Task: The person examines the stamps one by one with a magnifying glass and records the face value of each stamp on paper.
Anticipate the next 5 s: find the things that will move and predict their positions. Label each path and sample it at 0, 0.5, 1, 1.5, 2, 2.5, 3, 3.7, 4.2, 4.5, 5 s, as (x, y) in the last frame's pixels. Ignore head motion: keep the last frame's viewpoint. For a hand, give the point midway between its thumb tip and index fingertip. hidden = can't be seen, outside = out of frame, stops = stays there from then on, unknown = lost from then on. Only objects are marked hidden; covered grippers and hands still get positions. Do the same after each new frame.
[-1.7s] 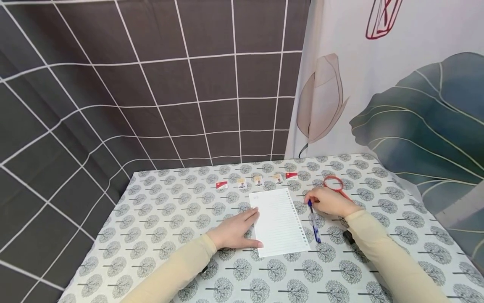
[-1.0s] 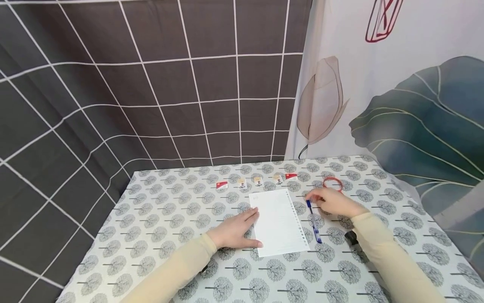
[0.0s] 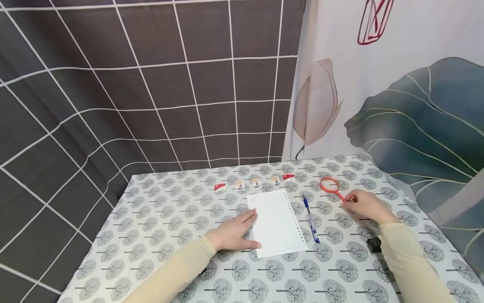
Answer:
red magnifying glass: (336, 192) (336, 191) (336, 192) (327, 184) (307, 170) (278, 170) (262, 177) (255, 184) (253, 189) (253, 191) (252, 193)
right hand: (348, 204) (348, 204) (348, 204) (340, 195) (319, 180) (291, 180) (275, 184) (267, 191) (265, 195) stops

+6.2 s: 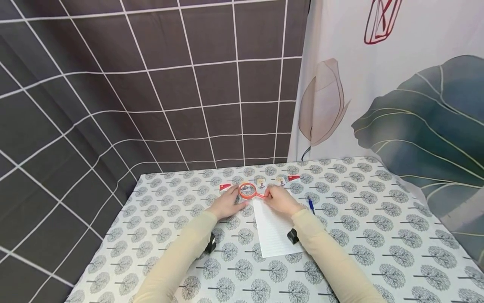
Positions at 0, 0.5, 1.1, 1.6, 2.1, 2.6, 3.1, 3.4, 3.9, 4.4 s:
red magnifying glass: (256, 194) (256, 194) (271, 186) (291, 179) (313, 178) (337, 184) (346, 193) (347, 196) stops
right hand: (268, 200) (268, 200) (284, 190) (305, 185) (328, 187) (352, 194) (362, 203) (364, 206) stops

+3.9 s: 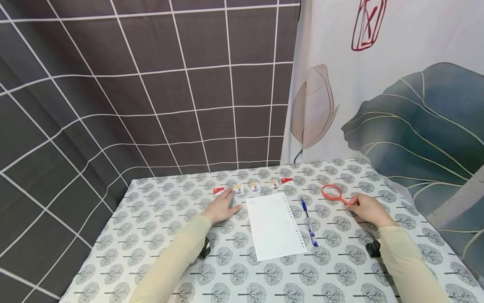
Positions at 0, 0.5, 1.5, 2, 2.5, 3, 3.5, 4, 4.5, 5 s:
blue ballpoint pen: (309, 223) (309, 223) (309, 223) (309, 223) (309, 223) (302, 220) (288, 216) (280, 206) (277, 197) (267, 180)
left hand: (241, 199) (242, 199) (244, 199) (260, 210) (268, 223) stops
right hand: (354, 209) (354, 209) (355, 197) (335, 192) (314, 200) (308, 205) (307, 206) (309, 208) (306, 203) (296, 193)

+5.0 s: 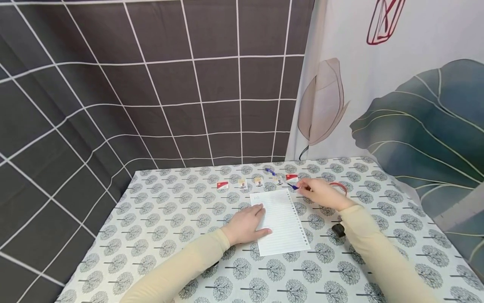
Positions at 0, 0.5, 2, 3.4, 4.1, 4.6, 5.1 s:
blue ballpoint pen: (282, 179) (281, 166) (280, 183) stops
right hand: (301, 190) (289, 185) (271, 191) stops

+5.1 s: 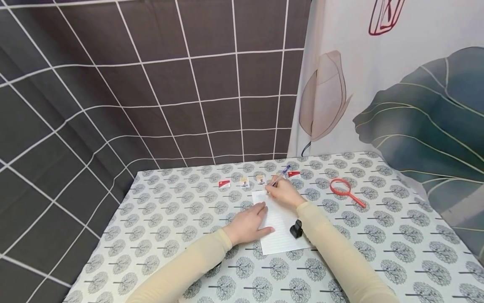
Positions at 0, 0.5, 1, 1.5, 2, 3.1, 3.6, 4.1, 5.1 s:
blue ballpoint pen: (279, 179) (278, 179) (281, 178) (281, 178) (281, 178) (281, 178) (281, 177) (286, 179) (306, 175)
right hand: (271, 189) (271, 189) (273, 189) (273, 188) (273, 189) (273, 189) (273, 189) (278, 186) (294, 175)

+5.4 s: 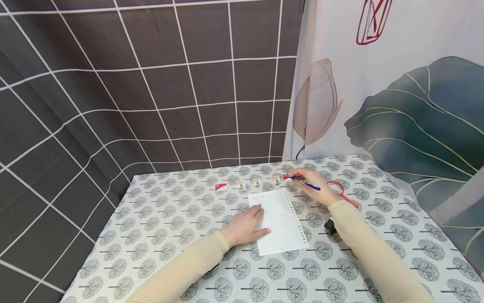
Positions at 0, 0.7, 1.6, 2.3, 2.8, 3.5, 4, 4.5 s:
blue ballpoint pen: (303, 183) (309, 202) (310, 212) (307, 218) stops
right hand: (294, 180) (304, 193) (306, 202) (305, 204) (305, 205) (304, 205) (305, 203) (317, 189)

